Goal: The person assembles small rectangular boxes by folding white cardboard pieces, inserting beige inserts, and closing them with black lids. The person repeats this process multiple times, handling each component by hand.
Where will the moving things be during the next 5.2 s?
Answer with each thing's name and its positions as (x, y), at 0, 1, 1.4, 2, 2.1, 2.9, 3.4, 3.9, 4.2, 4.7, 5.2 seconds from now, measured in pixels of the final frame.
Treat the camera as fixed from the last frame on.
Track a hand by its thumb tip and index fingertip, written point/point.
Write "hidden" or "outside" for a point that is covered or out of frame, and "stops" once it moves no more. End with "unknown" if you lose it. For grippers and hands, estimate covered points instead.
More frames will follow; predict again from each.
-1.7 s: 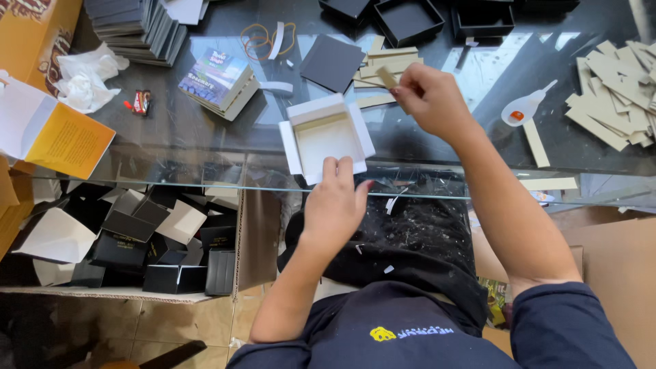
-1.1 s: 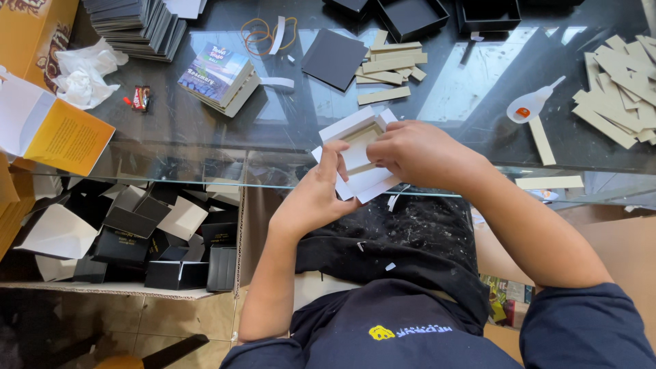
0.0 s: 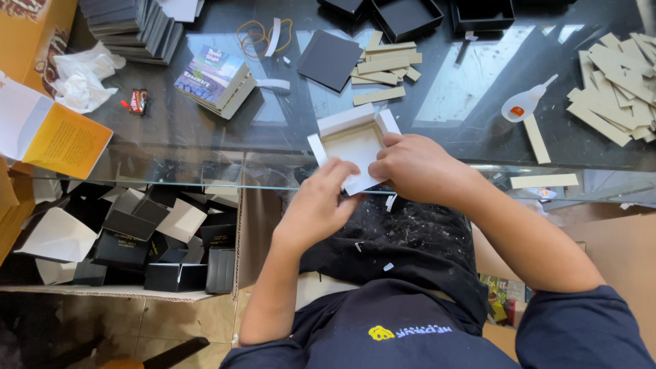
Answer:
black box tray with white flaps: (356, 147) (379, 126) (379, 127) (377, 148) (377, 148) (370, 144) (375, 141) (372, 142) (368, 142) (377, 146) (377, 145)
left hand: (356, 197)/(358, 175) (355, 160)/(344, 135) (353, 153)/(342, 130) (373, 193)/(339, 129) (371, 210)/(362, 164) (364, 174)/(362, 172) (363, 173)/(366, 163) (358, 192)/(367, 188) (362, 196)/(366, 189) (366, 194)/(375, 175) (367, 179)/(369, 172)
right hand: (388, 178)/(390, 183) (403, 140)/(421, 147) (393, 144)/(407, 94) (404, 164)/(406, 102) (399, 199)/(388, 157) (391, 154)/(391, 154) (397, 170)/(394, 168) (389, 170)/(402, 176) (394, 177)/(399, 177) (403, 174)/(405, 174) (395, 158)/(387, 147)

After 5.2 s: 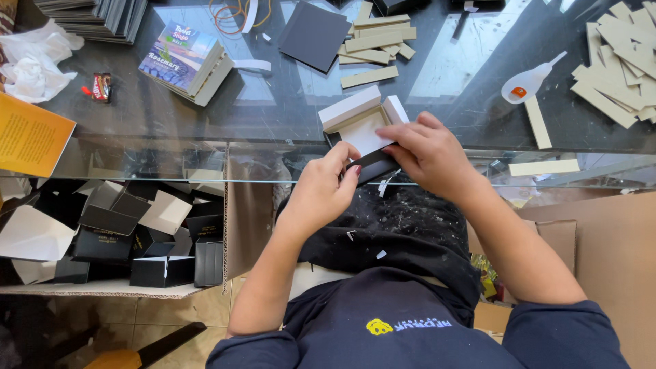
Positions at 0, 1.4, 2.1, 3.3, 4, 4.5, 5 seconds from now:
left hand: (356, 170)/(359, 162) (374, 195)/(362, 184) (359, 173)/(365, 155) (357, 175)/(360, 162) (366, 162)/(369, 157) (388, 153)/(385, 153) (388, 152)/(384, 155)
right hand: (386, 146)/(377, 134) (396, 186)/(388, 153) (395, 143)/(398, 145) (365, 182)/(369, 174) (395, 163)/(394, 153) (396, 162)/(397, 151) (391, 165)/(399, 147)

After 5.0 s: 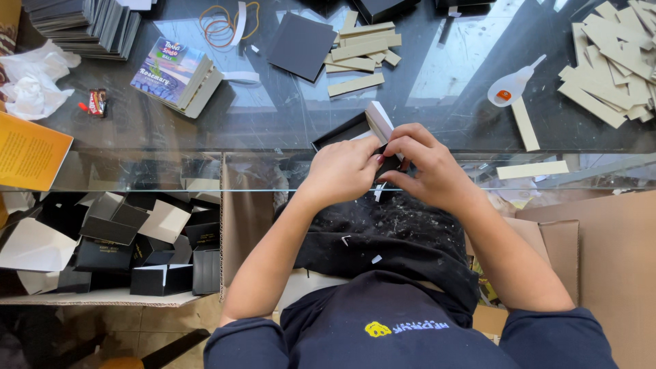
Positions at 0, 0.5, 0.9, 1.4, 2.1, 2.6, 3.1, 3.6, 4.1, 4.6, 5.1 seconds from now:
black box tray with white flaps: (362, 140) (360, 144) (360, 144) (360, 146) (369, 160) (364, 160) (365, 157) (363, 154) (363, 156) (360, 146) (369, 149)
left hand: (377, 159)/(373, 162) (376, 160)/(373, 163) (376, 163)/(373, 165) (350, 194)/(352, 186) (373, 203)/(354, 187) (359, 195)/(350, 195) (351, 181)/(358, 162) (356, 187)/(361, 183) (362, 192)/(361, 192) (351, 189)/(348, 183) (383, 202)/(343, 167)
right hand: (381, 171)/(387, 154) (393, 165)/(393, 157) (390, 169)/(388, 162) (388, 169)/(384, 165) (395, 196)/(393, 152) (389, 178)/(400, 171) (383, 158)/(396, 160) (380, 181)/(380, 179) (392, 174)/(385, 173) (381, 179)/(380, 169) (503, 122)/(550, 100)

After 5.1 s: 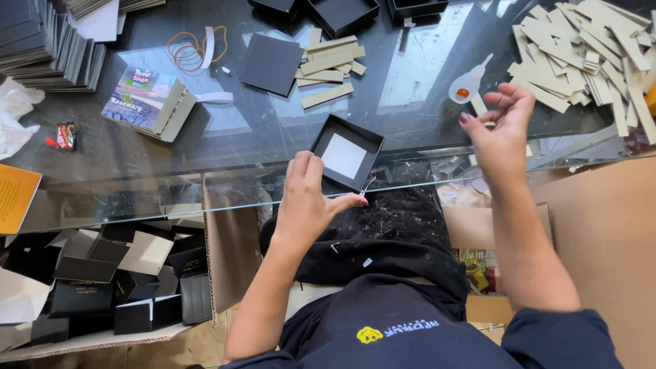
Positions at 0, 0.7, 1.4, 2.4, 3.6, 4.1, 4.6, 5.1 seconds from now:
black box tray with white flaps: (345, 153) (345, 158) (341, 161) (345, 161) (345, 163) (342, 169) (343, 163) (342, 163)
clear glue bottle with red label: (466, 85) (408, 129) (368, 147) (416, 108) (418, 85) stops
black square card: (272, 65) (272, 65) (272, 65) (272, 65) (269, 59) (353, 128) (349, 155) (345, 159)
left hand: (364, 202)/(322, 173) (357, 202)/(321, 171) (356, 204)/(318, 178) (357, 205)/(321, 172) (357, 209)/(321, 171) (354, 208)/(317, 173) (348, 208)/(316, 178) (348, 209)/(319, 172)
right hand: (464, 116)/(501, 92) (413, 137)/(407, 120) (370, 141)/(360, 144) (411, 118)/(412, 101) (279, 77)/(293, 40) (385, 124)/(382, 102) (379, 149)/(371, 127) (372, 151)/(364, 133)

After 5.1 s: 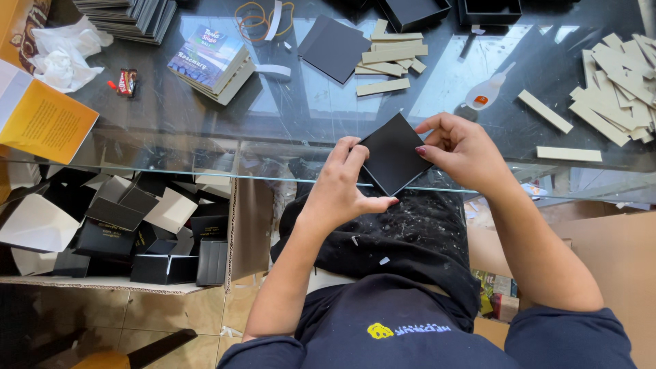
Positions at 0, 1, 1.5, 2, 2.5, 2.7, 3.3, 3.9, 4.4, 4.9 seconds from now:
black box tray with white flaps: (393, 157) (391, 156) (388, 155) (397, 159) (397, 163) (397, 163) (396, 159) (409, 165) (405, 142) (412, 147)
black square card: (395, 154) (390, 159) (386, 159) (396, 162) (400, 163) (401, 162) (401, 161) (411, 166) (414, 157) (416, 149)
left hand: (389, 203)/(368, 161) (390, 203)/(368, 157) (405, 201)/(364, 155) (376, 161)/(380, 131) (373, 162)/(385, 134) (374, 163)/(387, 133) (379, 157)/(379, 151) (380, 165)/(387, 140) (386, 161)/(387, 148) (394, 140)/(392, 130)
right hand: (423, 151)/(418, 132) (410, 153)/(413, 141) (402, 152)/(398, 134) (408, 155)/(407, 143) (409, 167)/(423, 152) (408, 168)/(426, 148) (406, 180)/(417, 145) (420, 176)/(432, 156) (399, 145)/(395, 129) (424, 159)/(439, 142)

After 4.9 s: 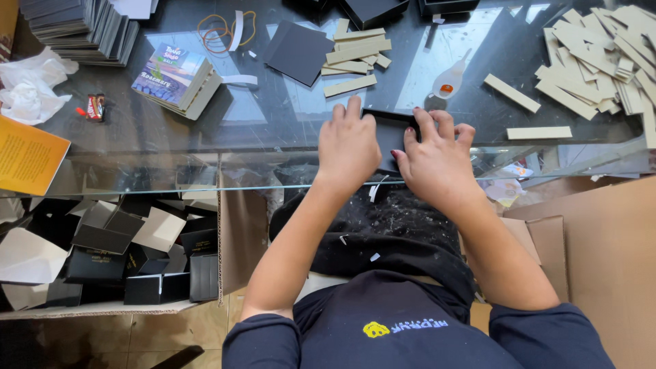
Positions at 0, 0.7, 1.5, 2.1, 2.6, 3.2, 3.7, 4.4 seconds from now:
black box tray with white flaps: (390, 142) (391, 138) (388, 143) outside stops
black square card: (390, 146) (388, 145) (387, 144) outside stops
black and white box blank: hidden hidden hidden hidden hidden (114, 230) (116, 194) (325, 144)
left hand: (366, 138)/(364, 129) (367, 152)/(370, 135) (353, 137)/(371, 122) (284, 143)/(280, 124) (150, 194)/(154, 189) (138, 229)/(103, 229) (88, 205)/(83, 207) (286, 127)/(289, 115)
right hand: (397, 154)/(411, 136) (380, 140)/(381, 121) (388, 168)/(387, 153) outside (307, 84)/(305, 56) (296, 112)/(290, 97) (283, 113)/(276, 102) (309, 103)/(308, 106)

